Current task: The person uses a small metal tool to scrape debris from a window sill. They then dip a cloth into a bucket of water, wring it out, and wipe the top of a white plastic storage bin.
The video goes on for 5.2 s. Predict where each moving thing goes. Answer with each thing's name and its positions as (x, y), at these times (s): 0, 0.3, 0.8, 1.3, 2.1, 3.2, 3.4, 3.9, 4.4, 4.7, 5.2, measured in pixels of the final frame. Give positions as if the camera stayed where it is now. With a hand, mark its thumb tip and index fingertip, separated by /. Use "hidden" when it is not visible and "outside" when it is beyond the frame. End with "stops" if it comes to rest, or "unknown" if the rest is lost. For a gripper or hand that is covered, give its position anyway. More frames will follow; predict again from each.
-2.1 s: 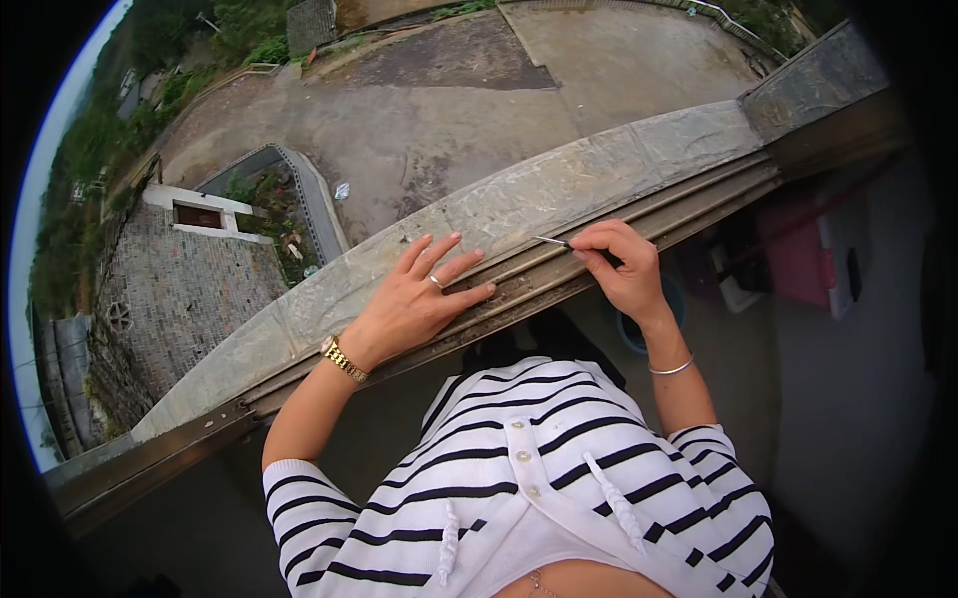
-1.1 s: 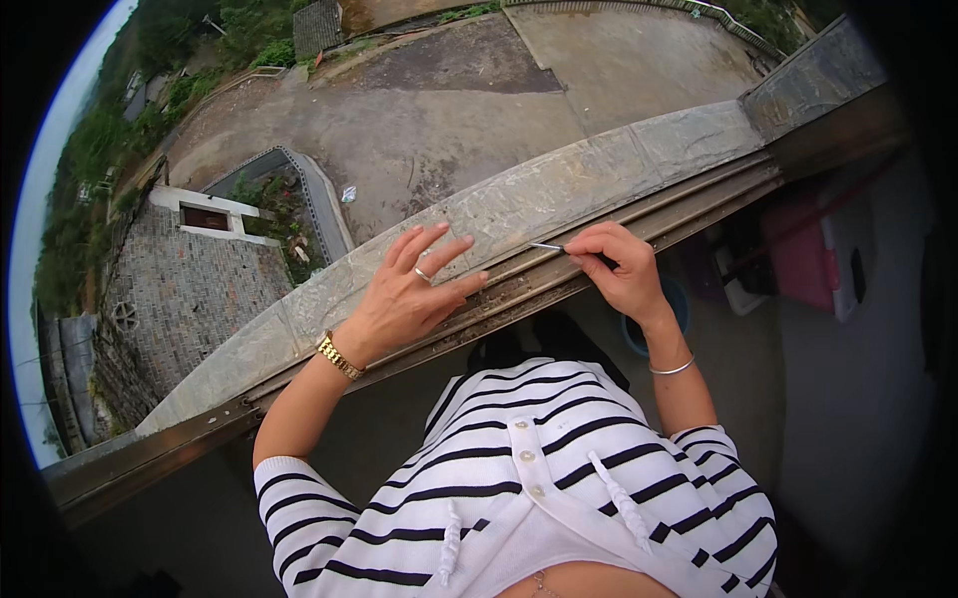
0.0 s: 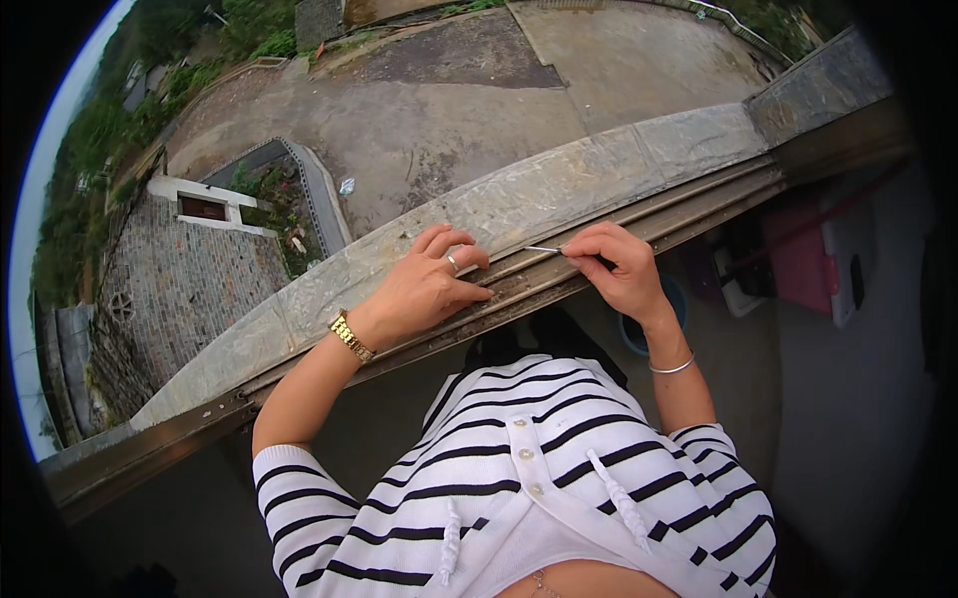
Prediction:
small metal tool with a black handle: (554, 251) (555, 255) (556, 263) (497, 277) (509, 288) (450, 303) (487, 281) (530, 268) (527, 279) stops
left hand: (468, 304)/(489, 296) (471, 302)/(483, 297) (378, 234)/(389, 212) (406, 284)/(417, 272) (426, 307)/(430, 297) (422, 332)/(420, 321) (436, 338)/(431, 317) (436, 307)/(466, 289) (454, 302)/(473, 300) (462, 292)/(469, 289) (450, 304)/(473, 294)

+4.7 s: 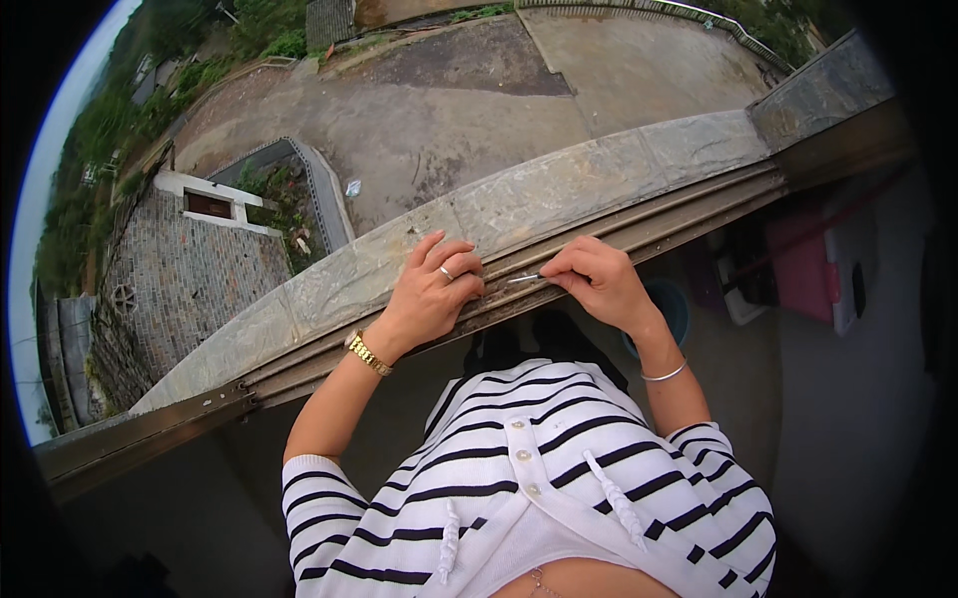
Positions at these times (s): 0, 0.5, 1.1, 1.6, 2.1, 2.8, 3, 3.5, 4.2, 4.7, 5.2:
small metal tool with a black handle: (531, 278) (530, 277) (547, 266) (489, 290) (509, 267) (537, 267) (553, 264) (522, 280) (494, 289) (534, 257) (530, 254)
left hand: (466, 288)/(474, 285) (455, 299)/(478, 290) (421, 199)/(422, 179) (428, 229)/(428, 227) (444, 291)/(457, 283) (469, 286)/(476, 281) (367, 206)/(356, 172) (420, 248)/(418, 240) (433, 248)/(421, 255) (459, 301)/(485, 292) (482, 295)/(492, 295)
right hand: (554, 278)/(553, 271) (551, 278)/(550, 271) (562, 258)/(558, 255) (509, 279)/(509, 281) (534, 263)/(532, 260) (561, 264)/(561, 261) (574, 258)/(572, 256) (543, 272)/(542, 272) (523, 288)/(516, 287) (560, 257)/(556, 254) (554, 254)/(553, 250)

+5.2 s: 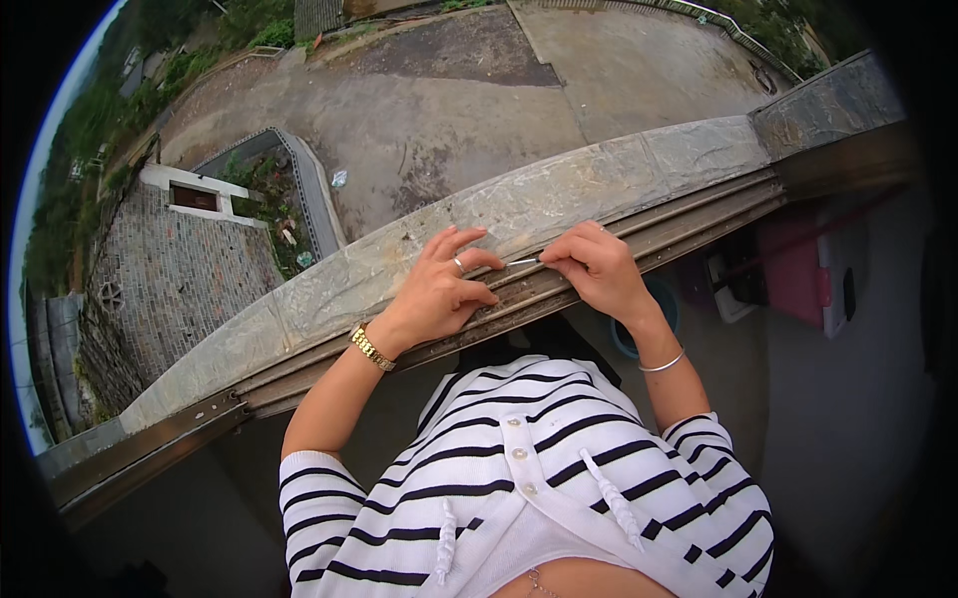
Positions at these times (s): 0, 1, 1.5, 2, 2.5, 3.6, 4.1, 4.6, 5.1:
small metal tool with a black handle: (530, 262) (504, 292) (515, 289) (503, 271) (520, 262) (478, 286) (475, 285) (516, 255) (524, 254)
left hand: (479, 303)/(491, 303) (410, 225)/(408, 220) (415, 228)/(415, 224) (448, 292)/(444, 287) (452, 289)/(479, 281) (424, 274)/(415, 273) (420, 265)/(410, 266) (455, 286)/(477, 276) (462, 286)/(476, 283)
right hand: (555, 262)/(553, 259) (527, 283)/(527, 283) (546, 291)/(541, 292) (530, 272)/(525, 270) (545, 264)/(543, 261) (499, 282)/(496, 281) (502, 295)/(494, 293) (543, 260)/(538, 260) (549, 258)/(546, 259)

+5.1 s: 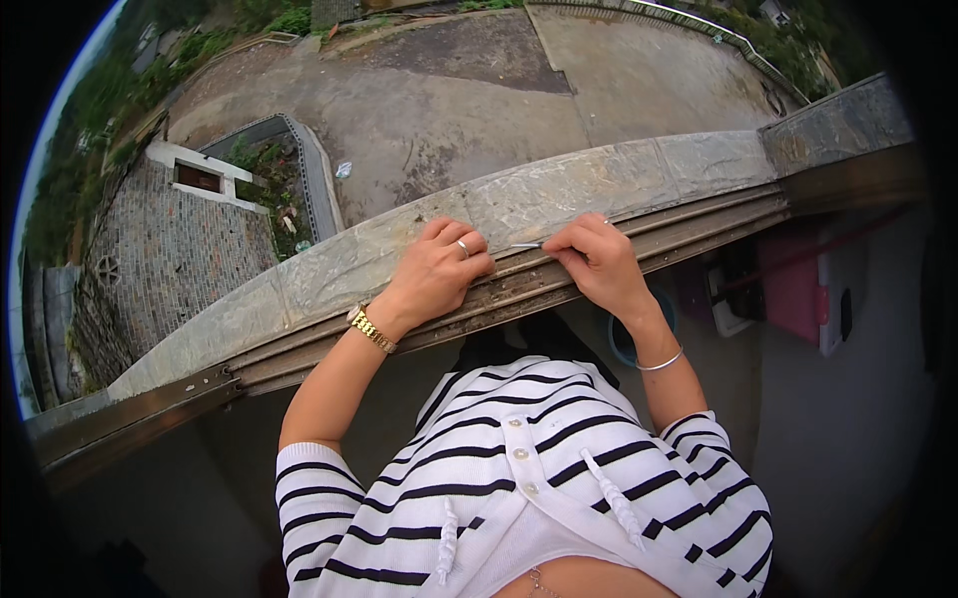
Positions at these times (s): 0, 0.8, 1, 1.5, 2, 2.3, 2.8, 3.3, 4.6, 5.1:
small metal tool with a black handle: (536, 245) (504, 266) (511, 263) (600, 214) (651, 245) (588, 257) (600, 251) (721, 205) (734, 221) (743, 231)
left hand: (471, 273)/(486, 270) (449, 230)/(446, 225) (457, 268)/(471, 262) (471, 275)/(486, 270) (440, 212)/(433, 208) (460, 228)/(464, 222) (455, 234)/(461, 229) (459, 231)/(464, 227) (440, 229)/(446, 224) unknown
right hand: (560, 251)/(558, 251) (523, 259)/(521, 257) (536, 259)/(535, 258) (621, 219)/(622, 215) (672, 244)/(672, 239) (616, 260)/(617, 259) (625, 252)/(624, 250) (727, 200)/(723, 195) (745, 225)/(744, 215) (748, 237)/(754, 245)

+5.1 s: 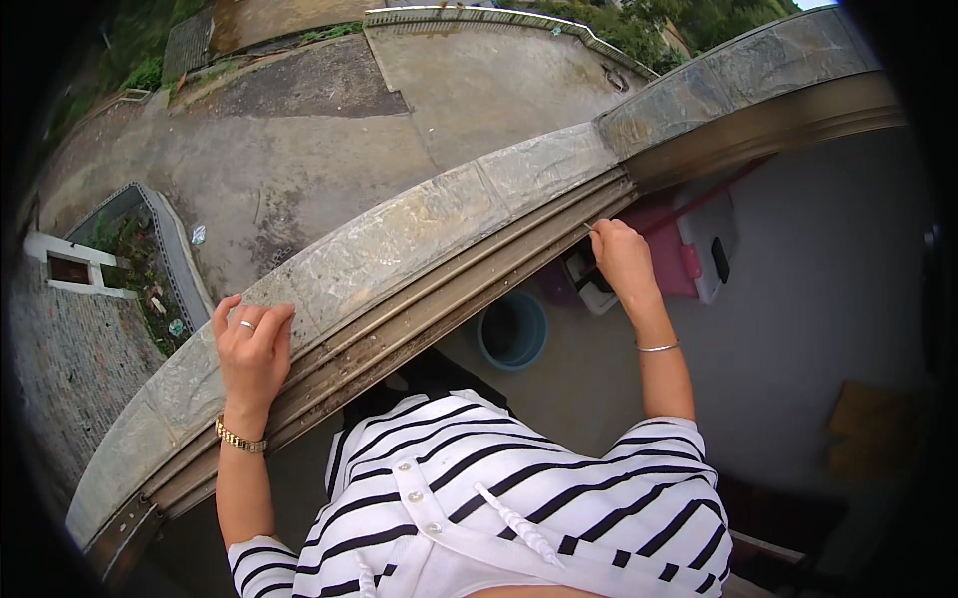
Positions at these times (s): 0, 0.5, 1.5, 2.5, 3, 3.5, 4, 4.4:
small metal tool with a black handle: (588, 226) (559, 253) (462, 309) (372, 368) (345, 395) (319, 414) (326, 403) (321, 410)
right hand: (594, 230)/(602, 237) (563, 265)/(567, 267) (482, 306)/(484, 298) (390, 369)/(395, 362) (363, 393)/(364, 385) (348, 413)/(349, 409) (370, 415)/(353, 409) (343, 403)/(337, 397)

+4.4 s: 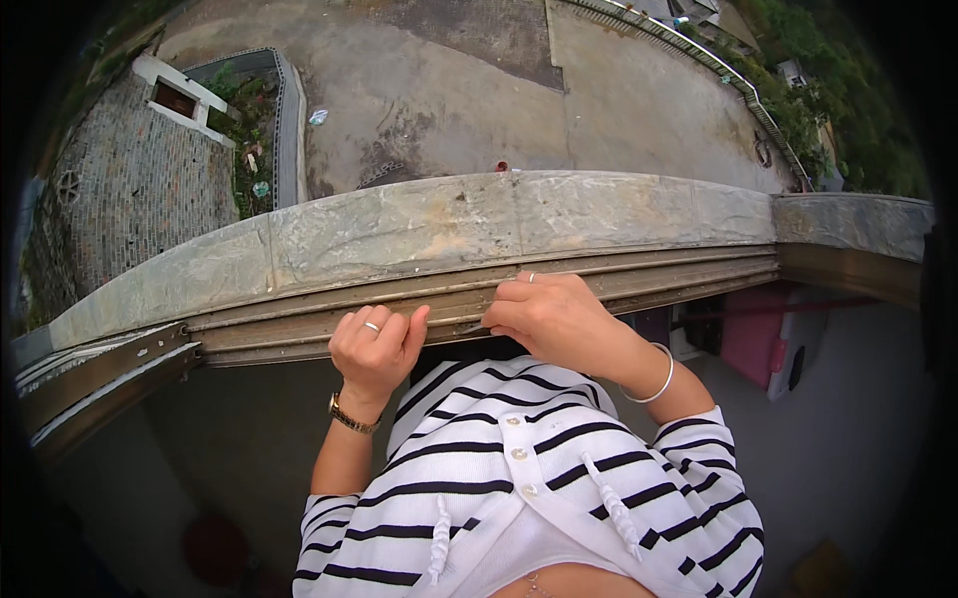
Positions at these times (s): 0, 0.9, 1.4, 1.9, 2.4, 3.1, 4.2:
small metal tool with a black handle: (479, 326) (499, 319) (521, 312) (562, 274) (561, 270) (541, 319) (549, 297)
left hand: (422, 306)/(396, 338) (440, 341)/(423, 335) (453, 344)/(457, 328) (473, 318)/(512, 321) (473, 324)/(497, 324) (467, 301)/(484, 292) (481, 323)/(490, 320)
right hand: (506, 329)/(505, 321) (536, 332)/(525, 324) (551, 321)/(548, 314) (580, 286)/(582, 275) (577, 285)/(579, 274) (567, 323)/(566, 316) (572, 309)/(573, 300)

